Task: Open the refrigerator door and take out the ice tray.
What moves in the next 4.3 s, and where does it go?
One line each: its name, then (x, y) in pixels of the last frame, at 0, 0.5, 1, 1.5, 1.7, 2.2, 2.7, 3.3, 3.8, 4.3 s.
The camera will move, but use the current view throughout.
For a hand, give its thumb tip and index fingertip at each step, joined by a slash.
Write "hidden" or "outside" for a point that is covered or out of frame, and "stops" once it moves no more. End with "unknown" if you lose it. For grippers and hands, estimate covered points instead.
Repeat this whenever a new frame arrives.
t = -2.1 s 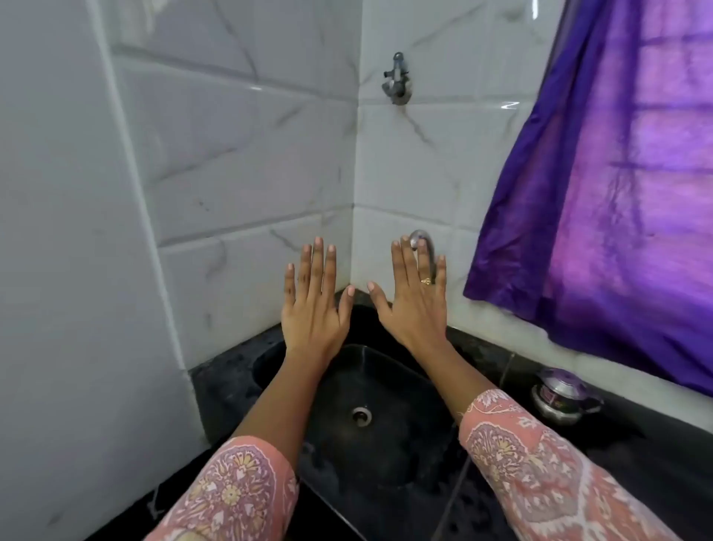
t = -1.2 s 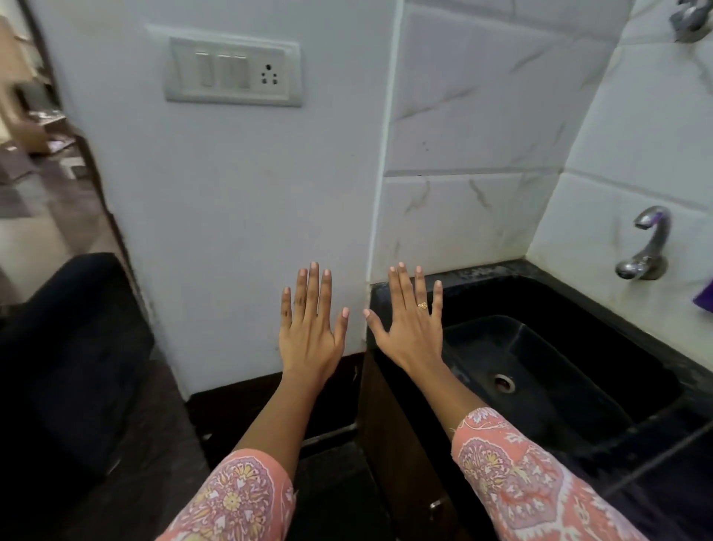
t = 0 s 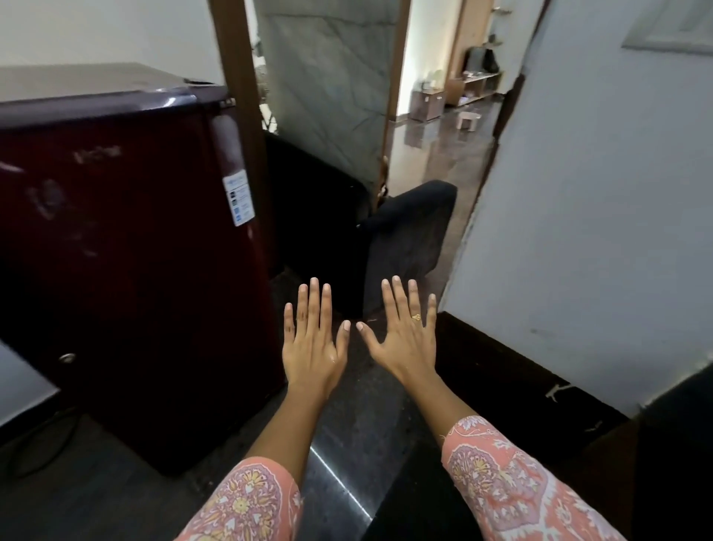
maroon refrigerator door: (150, 279) (150, 279) (150, 279) (150, 279) (150, 279) (147, 239) (155, 239) (169, 261) (199, 279) (240, 288)
left hand: (341, 318)/(315, 282) (219, 323)/(179, 291) (81, 327)/(25, 299) outside outside outside outside outside (99, 319)/(2, 303) (254, 326)/(174, 311)
right hand: (357, 321)/(385, 277) (242, 323)/(264, 273) (107, 321)/(129, 266) outside/(3, 242) outside outside outside outside/(16, 274) (136, 320)/(150, 290) (278, 306)/(292, 256)

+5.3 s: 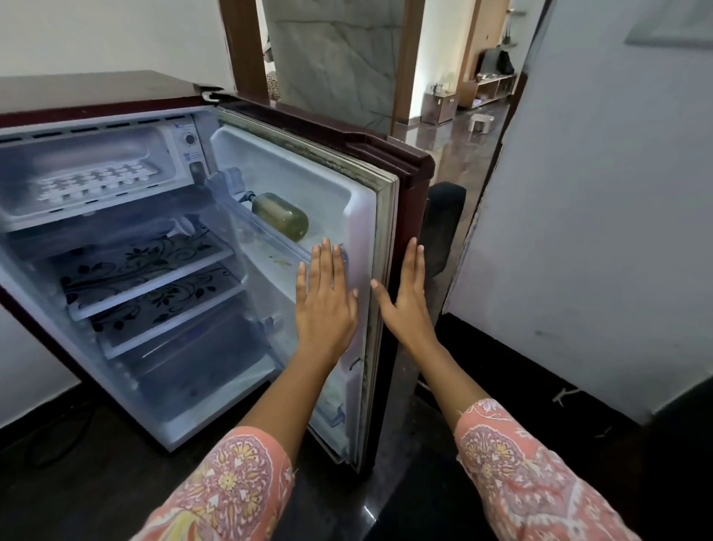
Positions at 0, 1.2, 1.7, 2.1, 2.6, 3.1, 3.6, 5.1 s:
maroon refrigerator door: (312, 268) (344, 262) stops
white plastic ice tray: (96, 182) (96, 182) (96, 182) (96, 182) (96, 182) (96, 182) (96, 182) (81, 217)
left hand: (351, 284)/(330, 242) (257, 320)/(224, 287) (169, 332)/(133, 305) (112, 323)/(74, 298) (98, 299)/(59, 278) (89, 241)/(51, 223) (67, 193)/(17, 184) (30, 245)/(5, 235)
right hand: (370, 278)/(416, 237) (281, 326)/(283, 289) (192, 329)/(200, 290) (140, 319)/(150, 282) (120, 293)/(130, 259) (125, 230)/(126, 208) (128, 182)/(136, 164) (125, 224)/(153, 198)

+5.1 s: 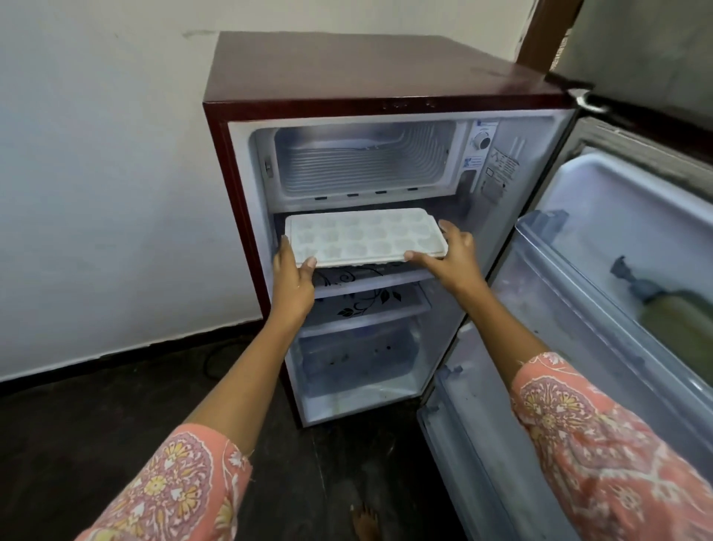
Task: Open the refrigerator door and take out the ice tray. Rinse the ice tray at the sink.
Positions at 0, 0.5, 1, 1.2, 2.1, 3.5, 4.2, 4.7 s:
white plastic ice tray: (364, 236) (397, 340) (500, 458) outside outside hidden hidden hidden
left hand: (311, 259)/(289, 235) (331, 368)/(313, 321) (440, 514)/(416, 421) outside/(480, 487) outside unknown
right hand: (406, 257)/(438, 225) (447, 386)/(477, 334) outside/(611, 461) outside outside unknown

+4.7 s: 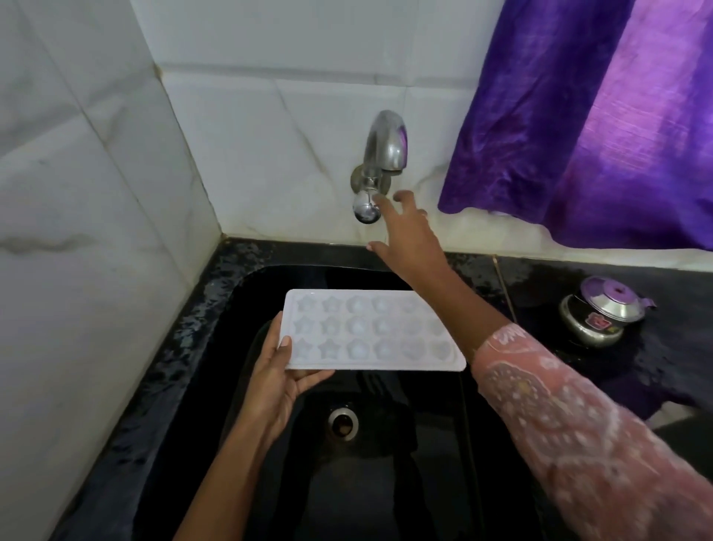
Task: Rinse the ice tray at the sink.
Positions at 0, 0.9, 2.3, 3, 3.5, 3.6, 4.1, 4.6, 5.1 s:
white plastic ice tray: (371, 329) (369, 318) (384, 310) (375, 311) (366, 315) (377, 317) (345, 322) (319, 329) (324, 335)
left hand: (290, 335)/(287, 310) (293, 326)/(289, 303) (311, 329)/(318, 312) (303, 321)/(318, 322) (307, 311)/(322, 310) (313, 312)/(329, 310) (285, 325)/(301, 323) (232, 337)/(273, 340) (254, 356)/(262, 331)
right hand: (370, 243)/(375, 195) (375, 219)/(356, 200) (340, 331)/(340, 293) (399, 328)/(380, 309) (353, 277)/(351, 268) (317, 304)/(324, 279) (372, 285)/(382, 254) (389, 281)/(373, 290) (402, 328)/(397, 301)

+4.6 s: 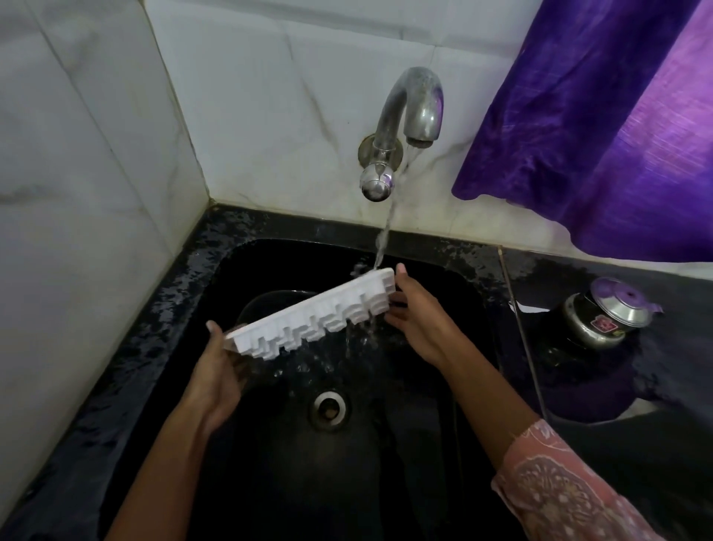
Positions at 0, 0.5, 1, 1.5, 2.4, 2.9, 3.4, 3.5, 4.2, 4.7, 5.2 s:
white plastic ice tray: (314, 313) (319, 320) (376, 323) (427, 318) (348, 280) (302, 292) (379, 297) (373, 296) (304, 309) (321, 307) (331, 314)
left hand: (218, 316)/(262, 321) (240, 338)/(251, 312) (303, 331)/(304, 300) (355, 323)/(355, 293) (275, 292)/(274, 268) (224, 298)/(227, 279) (300, 289)/(313, 271) (287, 291)/(301, 273) (215, 311)/(231, 290) (230, 309)/(245, 288) (248, 311)/(269, 300)
right hand: (394, 267)/(375, 275) (404, 318)/(400, 289) (461, 337)/(460, 306) (508, 335)/(505, 307) (428, 286)/(431, 260) (389, 298)/(393, 270) (460, 312)/(461, 283) (458, 295)/(460, 271) (365, 183)/(364, 156) (391, 250)/(403, 215) (386, 315)/(402, 276)

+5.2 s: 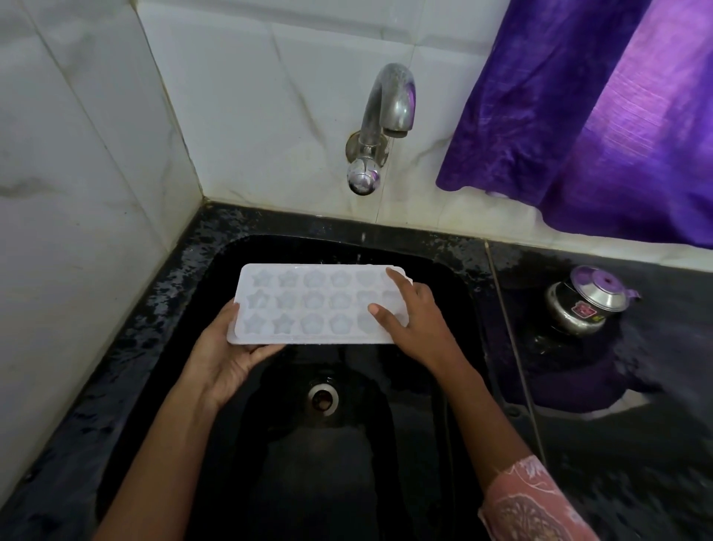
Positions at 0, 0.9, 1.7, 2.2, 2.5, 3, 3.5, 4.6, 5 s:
right hand: (372, 303)/(389, 266) (382, 296)/(395, 272) (383, 293)/(395, 282) (381, 293)/(389, 279) (382, 292)/(390, 281) (386, 290)/(394, 278) (391, 286)/(371, 277) (389, 281)/(369, 287) (391, 270)/(368, 273)

